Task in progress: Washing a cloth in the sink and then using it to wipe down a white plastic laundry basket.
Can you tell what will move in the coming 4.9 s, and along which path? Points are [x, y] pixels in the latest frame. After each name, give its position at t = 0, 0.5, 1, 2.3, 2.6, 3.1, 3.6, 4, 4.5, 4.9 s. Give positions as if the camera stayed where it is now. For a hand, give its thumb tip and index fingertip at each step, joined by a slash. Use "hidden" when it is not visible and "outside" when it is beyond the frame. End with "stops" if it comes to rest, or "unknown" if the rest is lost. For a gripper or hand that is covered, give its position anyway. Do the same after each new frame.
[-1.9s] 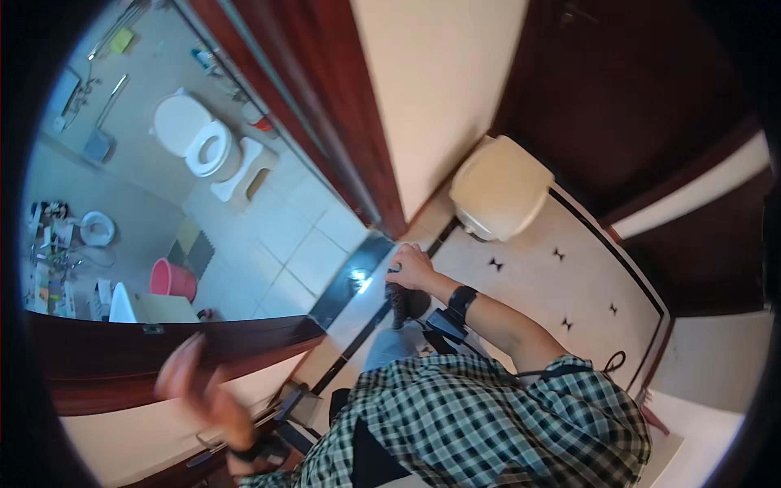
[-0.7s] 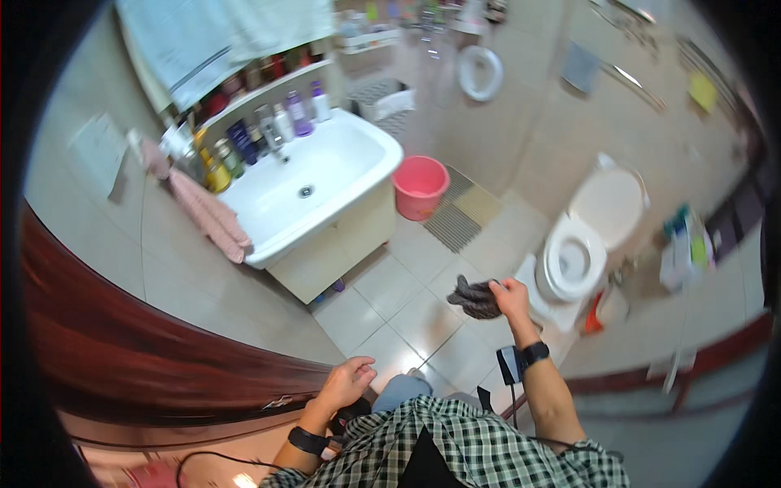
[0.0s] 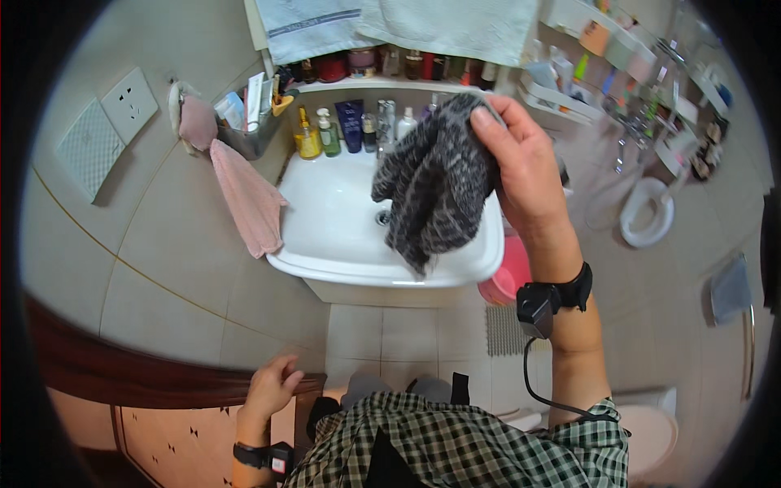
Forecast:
dark gray patterned cloth: [437, 181] [395, 210] [395, 210] [395, 210] [383, 204] [391, 192] [379, 208] [396, 169] [383, 177] [398, 165]
left hand: [299, 376]/[293, 358] [278, 321]/[271, 308] [381, 189]/[389, 191] [374, 186]/[379, 197] [386, 232]/[377, 207] [371, 210]/[362, 193] [368, 227]/[370, 218] [409, 190]/[394, 182] [374, 195]/[367, 199] [378, 189]/[380, 183]
right hand: [482, 114]/[468, 109] [402, 125]/[396, 135] [398, 101]/[389, 105] [377, 194]/[379, 196] [382, 224]/[386, 222] [411, 189]/[417, 188] [390, 223]/[390, 227] [399, 187]/[387, 193] [389, 176]/[388, 188] [397, 178]/[393, 159]

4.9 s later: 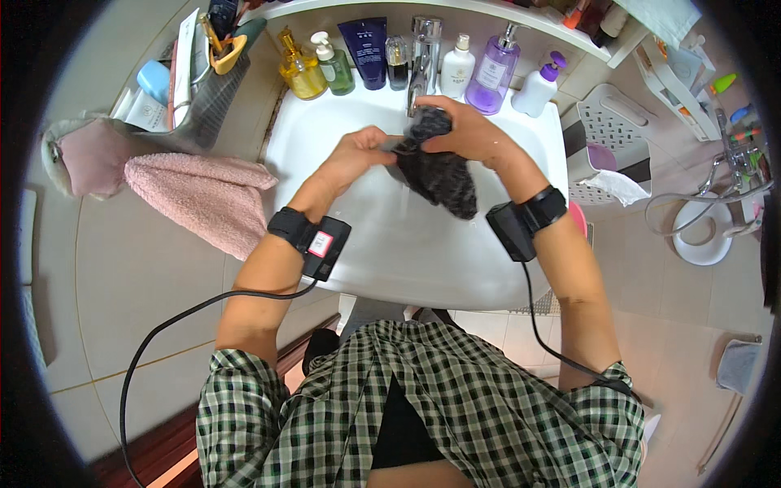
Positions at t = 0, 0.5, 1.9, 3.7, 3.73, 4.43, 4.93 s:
dark gray patterned cloth: [434, 165] [391, 175] [410, 180] [400, 139] [403, 137] [427, 156] [424, 165]
left hand: [391, 158]/[394, 146] [345, 178]/[348, 152] [410, 124]/[398, 132] [371, 107]/[381, 111] [367, 103]/[377, 106] [409, 130]/[396, 136] [356, 133]/[358, 140]
right hand: [424, 148]/[418, 110] [425, 184]/[426, 159] [398, 140]/[383, 146] [401, 138]/[381, 142] [400, 137]/[379, 139] [403, 138]/[396, 153] [427, 118]/[425, 118]

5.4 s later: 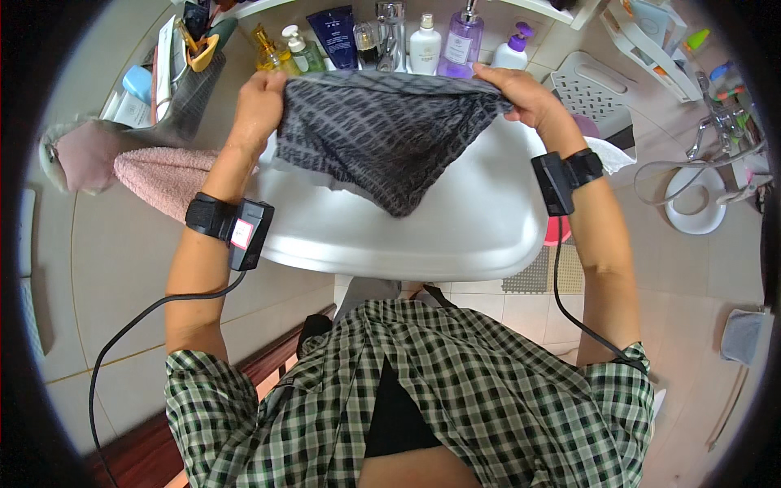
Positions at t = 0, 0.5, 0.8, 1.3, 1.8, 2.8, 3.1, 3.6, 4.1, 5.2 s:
dark gray patterned cloth: [384, 132] [384, 181] [367, 195] [401, 158] [407, 154] [409, 172] [403, 170] [383, 155] [381, 158] [388, 180]
left hand: [282, 72]/[284, 80] [376, 180]/[379, 169] [386, 168]/[390, 142] [386, 152]/[379, 147] [400, 137]/[400, 113] [365, 152]/[354, 140] [404, 136]/[408, 148] [386, 110]/[380, 116] [379, 127]/[353, 87] [400, 102]/[388, 116]
right hand: [475, 69]/[475, 85] [429, 161]/[445, 159] [375, 193]/[381, 188] [447, 122]/[441, 129] [417, 124]/[388, 129] [391, 166]/[394, 129] [415, 136]/[398, 105] [379, 156]/[390, 129] [381, 139]/[394, 138] [385, 129]/[369, 144]

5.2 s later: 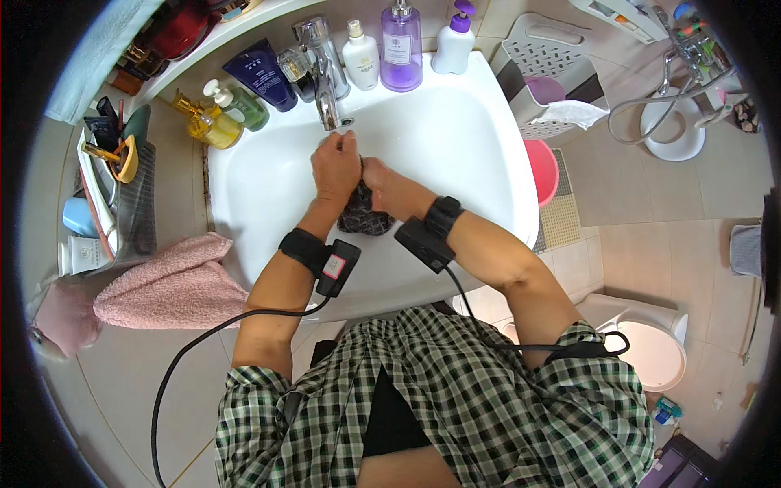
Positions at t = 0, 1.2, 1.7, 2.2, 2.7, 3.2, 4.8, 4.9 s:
dark gray patterned cloth: [362, 207] [362, 176] [359, 172] [360, 197] [358, 173] [357, 170] [361, 175] [365, 185]
left hand: [353, 133]/[346, 148] [328, 188]/[330, 170] [380, 181]/[367, 167] [340, 153]/[339, 156] [318, 141]/[328, 140] [379, 168]/[358, 162] [354, 189]/[337, 170] [352, 188]/[339, 175]
right hand: [348, 159]/[337, 176] [382, 151]/[375, 157] [357, 159]/[336, 168] [342, 168]/[338, 176] [372, 157]/[349, 167] [360, 155]/[340, 169] [369, 135]/[372, 141] [376, 146]/[376, 149]

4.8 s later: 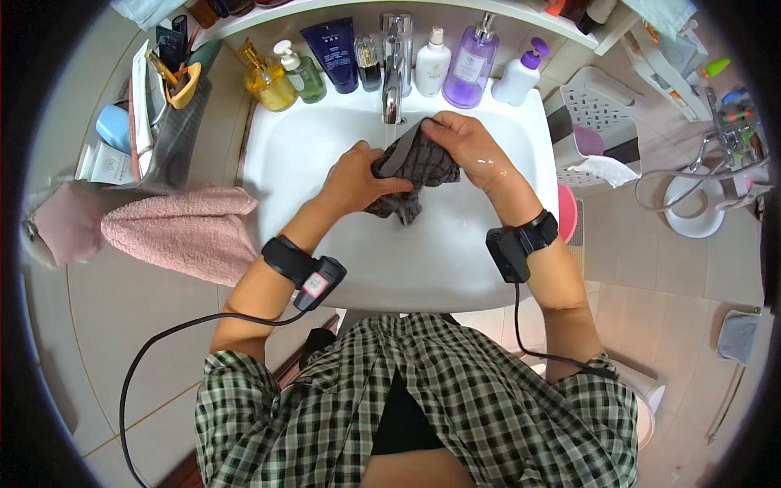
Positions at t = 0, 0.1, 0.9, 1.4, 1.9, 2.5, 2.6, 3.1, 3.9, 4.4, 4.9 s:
dark gray patterned cloth: [411, 167] [412, 177] [386, 206] [415, 171] [387, 188] [394, 170] [385, 171] [403, 208] [405, 206] [392, 191] [402, 159]
left hand: [400, 178]/[386, 157] [399, 177]/[387, 161] [392, 146]/[378, 143] [425, 158]/[414, 157] [370, 135]/[370, 148] [344, 150]/[351, 146] [353, 135]/[360, 135] [414, 141]/[406, 154] [415, 146]/[401, 150] [356, 145]/[344, 160] [401, 196]/[388, 148]
right hand: [432, 131]/[431, 138] [434, 143]/[431, 146] [381, 152]/[372, 156] [409, 162]/[395, 156] [402, 160]/[410, 158] [443, 124]/[428, 125] [422, 137]/[409, 133] [385, 181]/[381, 161] [400, 153]/[390, 157] [418, 134]/[413, 142] [396, 134]/[391, 135]

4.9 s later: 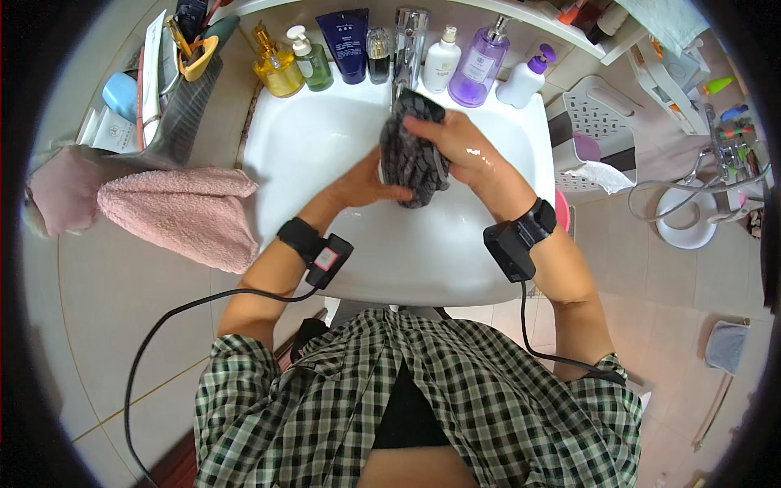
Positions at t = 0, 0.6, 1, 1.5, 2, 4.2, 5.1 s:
dark gray patterned cloth: [414, 149] [413, 177] [401, 197] [408, 162] [412, 178] [448, 156] [422, 198]
left hand: [410, 186]/[400, 138] [361, 177]/[354, 143] [381, 203]/[376, 184] [405, 164]/[404, 136] [424, 139]/[403, 144] [410, 169]/[410, 152] [373, 212]/[374, 199]
right hand: [411, 122]/[404, 123] [452, 167]/[464, 161] [404, 199]/[414, 178] [422, 147]/[396, 145] [410, 147]/[396, 160] [438, 129]/[431, 122] [451, 207]/[448, 194]

